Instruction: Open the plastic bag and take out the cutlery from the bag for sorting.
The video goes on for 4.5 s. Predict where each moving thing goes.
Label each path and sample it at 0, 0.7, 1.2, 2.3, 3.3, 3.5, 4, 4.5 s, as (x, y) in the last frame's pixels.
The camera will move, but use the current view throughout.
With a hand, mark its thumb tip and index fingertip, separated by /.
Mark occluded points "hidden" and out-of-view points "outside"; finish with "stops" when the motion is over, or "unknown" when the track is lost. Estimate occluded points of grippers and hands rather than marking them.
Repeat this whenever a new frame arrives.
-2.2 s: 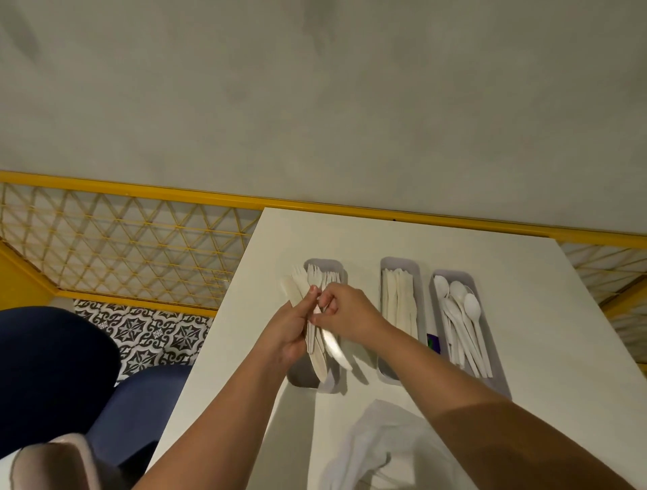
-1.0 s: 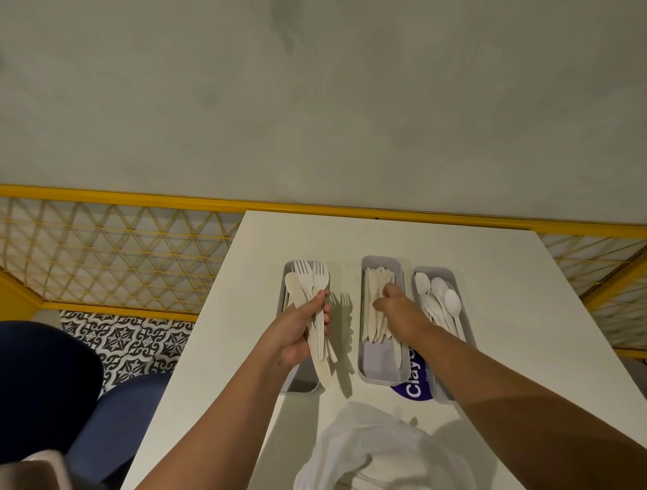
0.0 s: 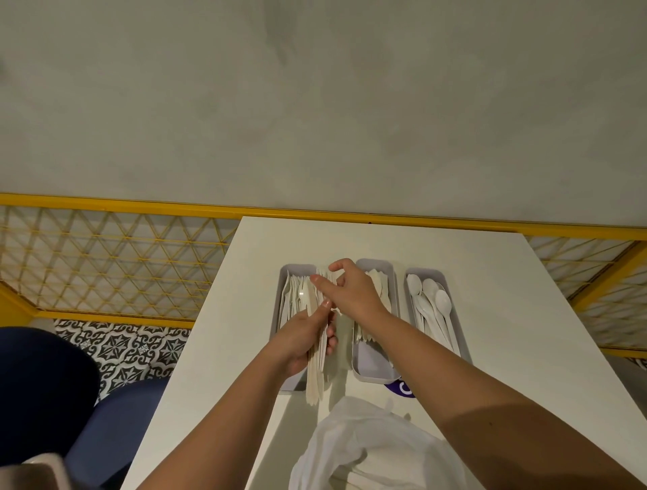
bunch of mixed plastic cutlery: (316, 328) (283, 340) (245, 342) (291, 330) (338, 318) hidden hidden hidden
few cream plastic knives: hidden hidden hidden hidden (347, 321) (359, 312) (379, 306) hidden
left hand: (330, 299)/(338, 321) (303, 309)/(312, 323) (257, 305)/(264, 316) (292, 289)/(307, 302) (338, 299)/(348, 297) (331, 294)/(340, 291) (311, 288)/(338, 299) (329, 300)/(342, 298)
right hand: (315, 272)/(326, 267) (315, 292)/(308, 296) (312, 276)/(314, 273) (286, 328)/(282, 323) (340, 318)/(333, 299) (354, 309)/(345, 311) (369, 307)/(367, 304) (345, 303)/(334, 309)

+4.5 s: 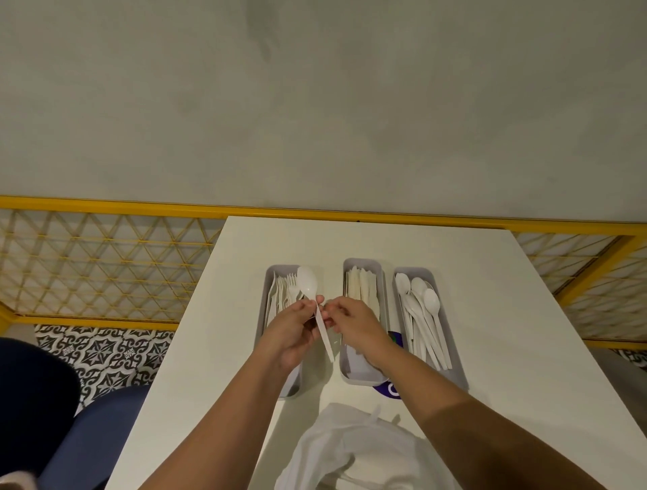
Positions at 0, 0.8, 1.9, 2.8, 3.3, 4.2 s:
white plastic bag: (362, 452) (362, 452) outside outside outside (348, 488)
white plastic spoon: (316, 310) (433, 301) hidden hidden hidden hidden
bunch of plastic spoons and forks: hidden hidden hidden hidden outside (355, 489)
left hand: (315, 302)/(327, 300) (407, 342)/(410, 330) (377, 368)/(380, 383) (278, 485)/outside outside/(292, 488) (277, 465)/(300, 448)
right hand: (332, 305)/(320, 311) (441, 319)/(435, 303) (389, 383)/(385, 389) outside/(330, 479) outside/(310, 485) (337, 488)/(333, 442)

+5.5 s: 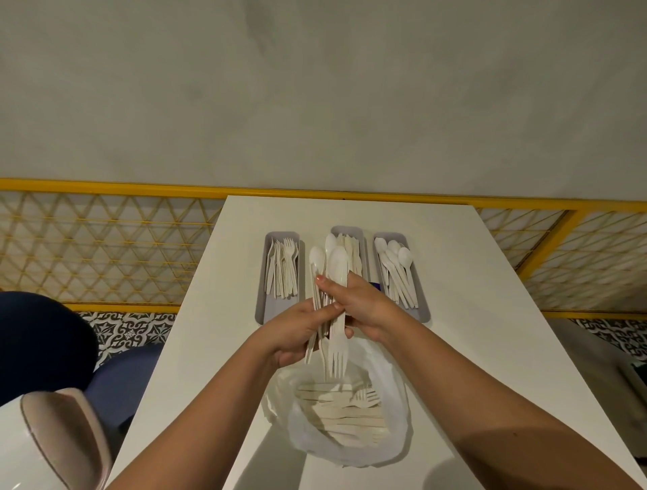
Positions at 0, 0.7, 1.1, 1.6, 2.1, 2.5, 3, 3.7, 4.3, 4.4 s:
bunch of plastic spoons and forks: (330, 303) (299, 275) (256, 269) (207, 253) (231, 268) (239, 267) (260, 268) (300, 263) (323, 261) (324, 260)
white plastic fork: (339, 338) (312, 301) (290, 276) (284, 278) (271, 262) hidden hidden hidden hidden hidden
white plastic spoon: hidden (316, 265) (268, 262) (219, 259) (242, 261) (251, 261) (298, 241) (352, 207) (401, 258) (403, 259)
left hand: (347, 301)/(356, 312) (319, 278)/(326, 286) (273, 263)/(280, 273) (223, 251)/(225, 251) (243, 258)/(254, 261) (253, 257)/(264, 260) (275, 258)/(283, 264) (315, 269)/(308, 277) (337, 263)/(331, 273) (339, 263)/(333, 274)
right hand: (312, 274)/(310, 283) (317, 261)/(317, 253) (313, 255)/(318, 248) (293, 285)/(292, 289) (279, 272)/(275, 275) (266, 244)/(256, 255) (305, 228)/(298, 230) (350, 198)/(347, 202) (396, 244)/(399, 249) (394, 252)/(401, 251)

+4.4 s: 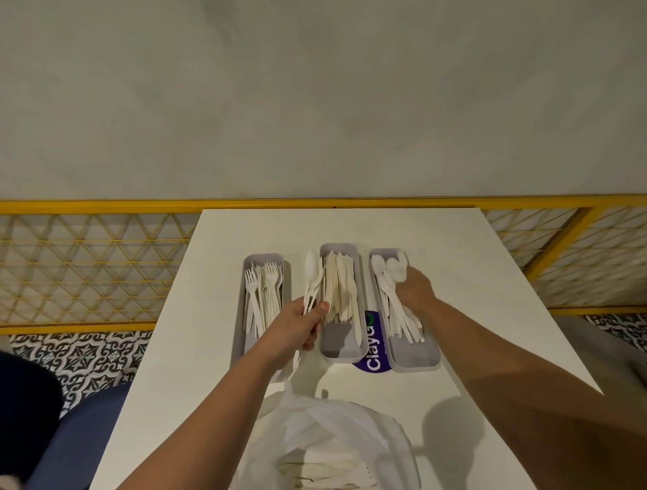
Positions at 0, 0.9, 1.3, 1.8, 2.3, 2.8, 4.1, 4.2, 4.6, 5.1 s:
bunch of plastic spoons and forks: (308, 301) (309, 309) (302, 313) (296, 315) (293, 305) (267, 304) (243, 312) (241, 313) hidden hidden
white plastic fork: hidden hidden hidden (326, 284) (345, 267) (338, 275) (258, 304) (257, 305) (270, 301) (263, 286)
white plastic fork: hidden (310, 340) (305, 344) (301, 346) (318, 299) (314, 306) (259, 315) (256, 315) (268, 317) (258, 310)
white plastic spoon: hidden hidden hidden hidden (292, 300) (266, 297) (234, 306) (232, 306) (213, 300) (217, 303)
left hand: (327, 303)/(320, 319) (326, 289)/(342, 298) (320, 292)/(338, 305) (317, 299)/(313, 317) (306, 303)/(318, 317) (290, 314)/(286, 319) (238, 313)/(247, 328) (238, 313)/(245, 329) (216, 304)/(231, 312) (218, 305)/(237, 311)
right hand: (394, 277)/(401, 272) (345, 274)/(345, 288) (313, 287)/(317, 299) (295, 285)/(310, 290) (332, 259)/(330, 263) (333, 254)/(323, 262) (237, 306)/(235, 303) (234, 308)/(232, 306) (266, 293)/(275, 278) (253, 292)/(260, 277)

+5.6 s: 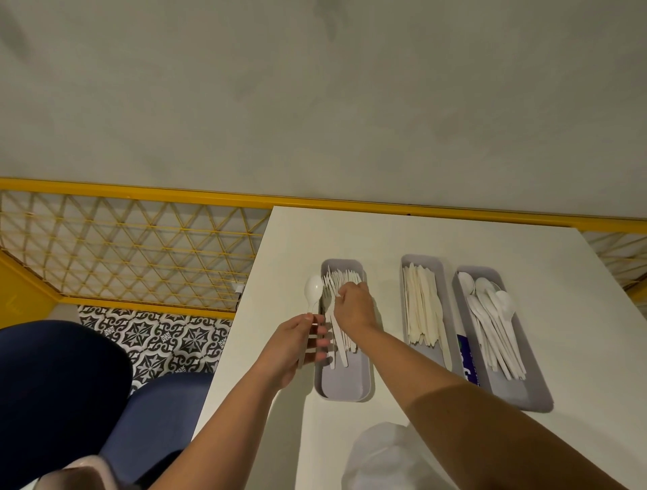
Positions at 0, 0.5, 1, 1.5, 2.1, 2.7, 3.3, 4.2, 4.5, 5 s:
white plastic bag: (389, 460) (389, 460) (389, 460) (389, 460) outside outside (402, 481) (400, 464) stops
white plastic spoon: (310, 311) (374, 312) (508, 311) (512, 320) hidden hidden hidden hidden hidden hidden
bunch of mixed plastic cutlery: hidden hidden hidden hidden hidden hidden outside (480, 453) (475, 436) (443, 421)
left hand: (311, 314)/(330, 322) (374, 310)/(392, 331) (488, 372)/(483, 343) (488, 401)/(493, 365) (471, 388)/(461, 396) outside/(371, 462) outside/(363, 459) (486, 489)/(465, 433) (528, 478)/(478, 385) (471, 438)/(479, 438)
right hand: (344, 295)/(341, 291) (359, 304)/(353, 317) (510, 323)/(506, 305) (502, 345)/(515, 306) (479, 357)/(464, 355) outside/(403, 482) outside (453, 412)/(437, 419) (452, 384)/(429, 379) (480, 367)/(467, 363)

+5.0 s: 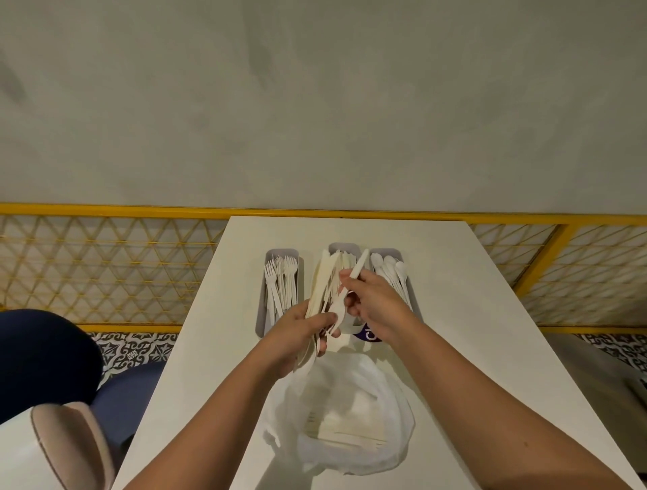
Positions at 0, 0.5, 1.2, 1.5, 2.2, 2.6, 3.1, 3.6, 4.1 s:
bunch of mixed plastic cutlery: (317, 308) (284, 284) (247, 284) (240, 290) (247, 288) (250, 290) (246, 295) (241, 296) (241, 291)
white plastic fork: (347, 291) (337, 296) (298, 285) (289, 276) hidden hidden hidden hidden hidden
white plastic fork: hidden hidden hidden hidden (259, 296) (269, 295) (282, 268) (289, 271) (282, 284)
left hand: (334, 316)/(337, 315) (301, 290)/(302, 283) (260, 278)/(266, 280) (252, 276)/(258, 278) (257, 272)/(268, 272) (258, 277)/(265, 278) (254, 282)/(258, 283) (245, 284)/(248, 286) (250, 276)/(255, 275)
right hand: (342, 279)/(336, 278) (366, 305)/(360, 300) (304, 298)/(305, 296) (297, 286)/(290, 276) (252, 271)/(255, 275) (275, 304)/(271, 298) (291, 268)/(291, 263) (285, 267)/(286, 267) (281, 285)/(281, 273)

